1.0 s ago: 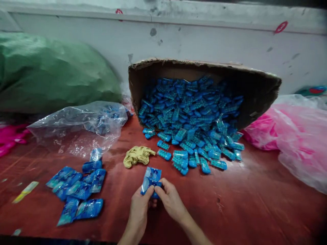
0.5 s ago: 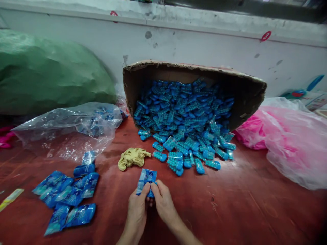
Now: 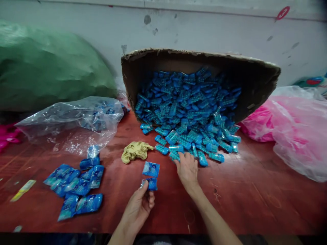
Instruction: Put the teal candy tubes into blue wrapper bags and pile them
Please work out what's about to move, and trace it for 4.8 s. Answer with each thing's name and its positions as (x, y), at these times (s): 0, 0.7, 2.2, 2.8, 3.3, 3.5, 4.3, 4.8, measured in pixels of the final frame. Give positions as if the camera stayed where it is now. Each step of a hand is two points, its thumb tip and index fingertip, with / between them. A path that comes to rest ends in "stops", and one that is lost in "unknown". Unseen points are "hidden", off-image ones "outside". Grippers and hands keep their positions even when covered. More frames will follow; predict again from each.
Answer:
teal candy tube: (182, 165) (171, 169) (164, 190) (162, 193) (154, 189) (156, 189) (154, 195) (157, 193)
left hand: (149, 181)/(148, 186) (154, 184)/(154, 185) (145, 180)/(146, 187) (146, 181)/(147, 185) (148, 180)/(151, 183) (152, 184)/(155, 186) (151, 189)/(156, 184) (155, 188)/(159, 185)
right hand: (178, 159)/(179, 153) (158, 181)/(157, 173) (164, 190)/(159, 179) (162, 192)/(159, 176) (157, 196)/(153, 181) (160, 197)/(156, 178) (156, 213)/(157, 173) (157, 201)/(154, 178)

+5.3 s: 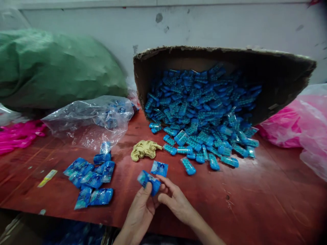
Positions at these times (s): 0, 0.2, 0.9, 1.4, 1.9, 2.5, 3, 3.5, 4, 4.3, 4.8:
blue wrapper bag: (149, 182) (110, 170) (122, 171) stops
blue wrapper bag: (159, 168) (153, 167) (159, 167) (157, 175) (158, 176) (163, 177) (164, 176) (160, 178) (160, 180) (160, 179) (154, 180)
teal candy tube: (152, 184) (112, 169) (123, 171) stops
left hand: (149, 180)/(154, 179) (103, 177)/(118, 168) (144, 172)/(144, 170) (156, 173)/(158, 175) (159, 175)/(158, 178) (149, 149)/(148, 149) (164, 176)/(164, 177) (161, 176)/(160, 181) (160, 178)/(158, 182) (160, 178)/(159, 185) (151, 177)/(152, 181)
right hand: (159, 194)/(156, 176) (147, 165)/(150, 154) (165, 167)/(165, 169) (161, 176)/(161, 166) (160, 174)/(162, 181) (167, 175)/(170, 181) (167, 174)/(169, 180) (163, 178)/(164, 185) (166, 176)/(165, 184) (164, 174)/(164, 178) (185, 173)/(184, 166)

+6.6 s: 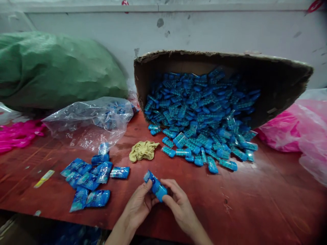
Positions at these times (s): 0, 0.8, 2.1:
blue wrapper bag: (153, 182) (159, 186) hidden
left hand: (154, 181)/(156, 182) (159, 185)/(164, 185) (95, 165)/(95, 162)
right hand: (164, 196)/(160, 181) (165, 200)/(160, 178) (114, 185)/(115, 165)

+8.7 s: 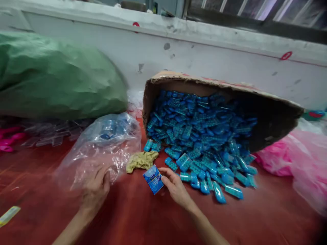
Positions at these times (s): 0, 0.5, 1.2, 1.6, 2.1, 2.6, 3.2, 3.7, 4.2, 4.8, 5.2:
stack of blue wrapper bags: (153, 179) (162, 204) (164, 210) (164, 215) (156, 209) (156, 208) (150, 203) (149, 206) (143, 206) (139, 203) (136, 202)
left hand: (112, 173)/(113, 166) (159, 202)/(157, 199) (159, 219)/(163, 203) (159, 224)/(161, 212) (155, 213)/(152, 209) (154, 209)/(149, 201) (151, 206)/(145, 196) (141, 202)/(144, 197) (139, 202)/(138, 199) (136, 202)/(135, 198) (133, 199)/(135, 196)
right hand: (161, 176)/(156, 172) (170, 204)/(165, 201) (167, 212)/(160, 215) (173, 208)/(168, 208) (274, 224)/(264, 218) (203, 202)/(201, 186) (160, 203)/(154, 194) (157, 203)/(152, 203) (153, 203)/(147, 207) (151, 202)/(145, 200) (146, 204)/(140, 210)

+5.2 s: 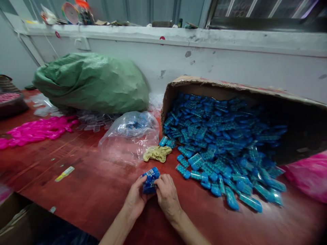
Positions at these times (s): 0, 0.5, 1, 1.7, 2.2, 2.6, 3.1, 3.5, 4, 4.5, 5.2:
stack of blue wrapper bags: (150, 180) (138, 159) (135, 154) (140, 155) stops
thin bunch of blue wrapper bags: hidden (154, 158) (157, 165) (170, 193) (160, 184) (168, 189) (165, 192) (169, 191) (173, 194) (167, 198) (169, 191)
left hand: (148, 178)/(149, 176) (136, 158)/(135, 157) (135, 151)/(131, 151) (162, 186)/(159, 179) (164, 188)/(161, 187) unknown
right hand: (158, 184)/(153, 187) (160, 158)/(157, 158) (162, 163)/(161, 164) (173, 189)/(172, 190) (163, 191)/(162, 192) (170, 184)/(167, 186) (171, 186)/(167, 188) (175, 185)/(174, 183) (178, 184)/(174, 188) (170, 186)/(166, 191) (173, 181)/(169, 188)

